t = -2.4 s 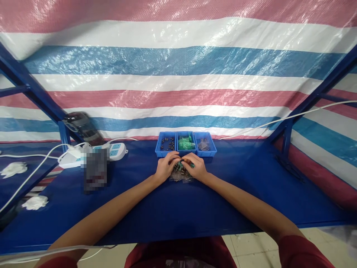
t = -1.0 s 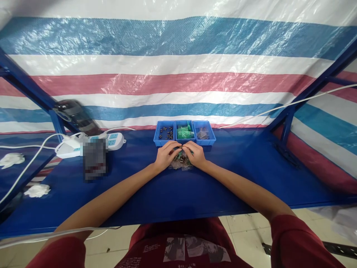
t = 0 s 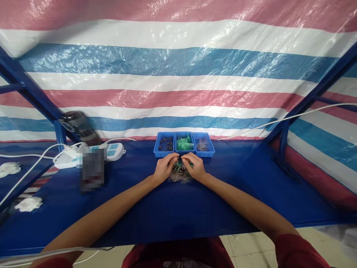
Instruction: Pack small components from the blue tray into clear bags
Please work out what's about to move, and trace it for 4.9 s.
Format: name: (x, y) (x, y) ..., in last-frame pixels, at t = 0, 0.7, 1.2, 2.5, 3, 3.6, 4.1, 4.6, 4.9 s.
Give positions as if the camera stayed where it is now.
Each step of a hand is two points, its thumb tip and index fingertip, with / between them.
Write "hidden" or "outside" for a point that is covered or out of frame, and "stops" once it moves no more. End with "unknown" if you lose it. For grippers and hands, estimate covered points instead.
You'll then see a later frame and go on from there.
left hand: (176, 160)/(179, 156) (177, 161)/(179, 158) (179, 161)/(181, 158) (172, 174)/(177, 167) (176, 183)/(173, 175) (178, 176)/(175, 178) (177, 158)/(177, 160) stops

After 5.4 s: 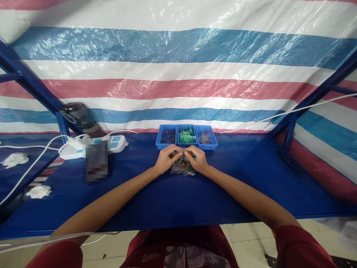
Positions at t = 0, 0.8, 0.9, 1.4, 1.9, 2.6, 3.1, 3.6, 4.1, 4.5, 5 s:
left hand: (182, 154)/(182, 152) (182, 154)/(182, 153) (181, 154)/(182, 153) (181, 153)/(181, 152) (180, 153)/(181, 152) (178, 152)/(180, 152) (177, 153)/(179, 151) (173, 151)/(180, 149) (178, 152)/(179, 150) stops

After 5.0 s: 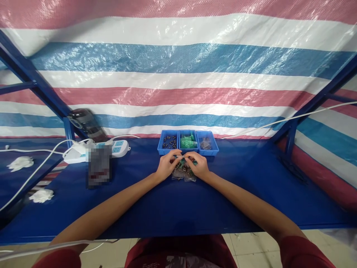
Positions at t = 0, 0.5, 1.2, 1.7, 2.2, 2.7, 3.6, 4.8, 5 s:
small clear plastic bag: (182, 156) (183, 157) (181, 155) (183, 153) (184, 153) (183, 153) (181, 155) (183, 152) (190, 146)
right hand: (187, 159)/(184, 158) (188, 158)/(185, 158) (188, 158)/(185, 158) (187, 159)/(187, 158) (188, 158)/(186, 158) (186, 159)/(184, 152) (186, 160)/(184, 161) (188, 156)/(188, 159) (192, 149)/(192, 150)

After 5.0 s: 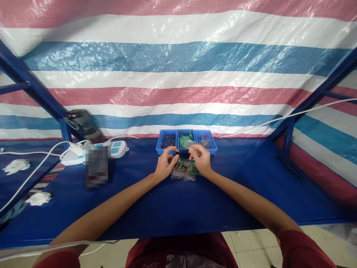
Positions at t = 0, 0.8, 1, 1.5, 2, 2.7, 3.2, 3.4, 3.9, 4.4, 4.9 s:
clear bag of green components: (194, 168) (194, 168) (194, 168) (196, 170) (196, 170) (181, 155) stops
left hand: (178, 157)/(176, 149) (178, 157)/(177, 149) (177, 157)/(176, 149) (178, 157)/(178, 151) (178, 156)/(178, 150) (179, 157)/(179, 158) (182, 158)/(178, 163) (180, 158)/(178, 162) (180, 158)/(179, 162) (182, 159)/(180, 160) (181, 159)/(182, 157)
right hand: (191, 148)/(190, 150) (189, 146)/(188, 147) (187, 160)/(187, 158) (194, 165)/(195, 162) (196, 157)/(196, 155) (183, 158)/(185, 160) (186, 156)/(192, 163) (184, 159)/(188, 163) stops

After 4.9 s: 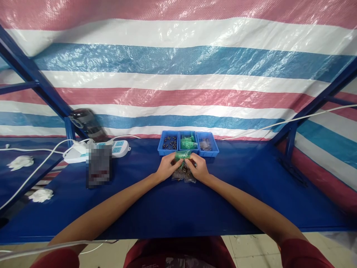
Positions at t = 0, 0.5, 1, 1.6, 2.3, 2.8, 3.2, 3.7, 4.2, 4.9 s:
left hand: (183, 160)/(184, 159) (183, 160)/(182, 160) (181, 160)/(178, 162) (180, 159)/(177, 164) stops

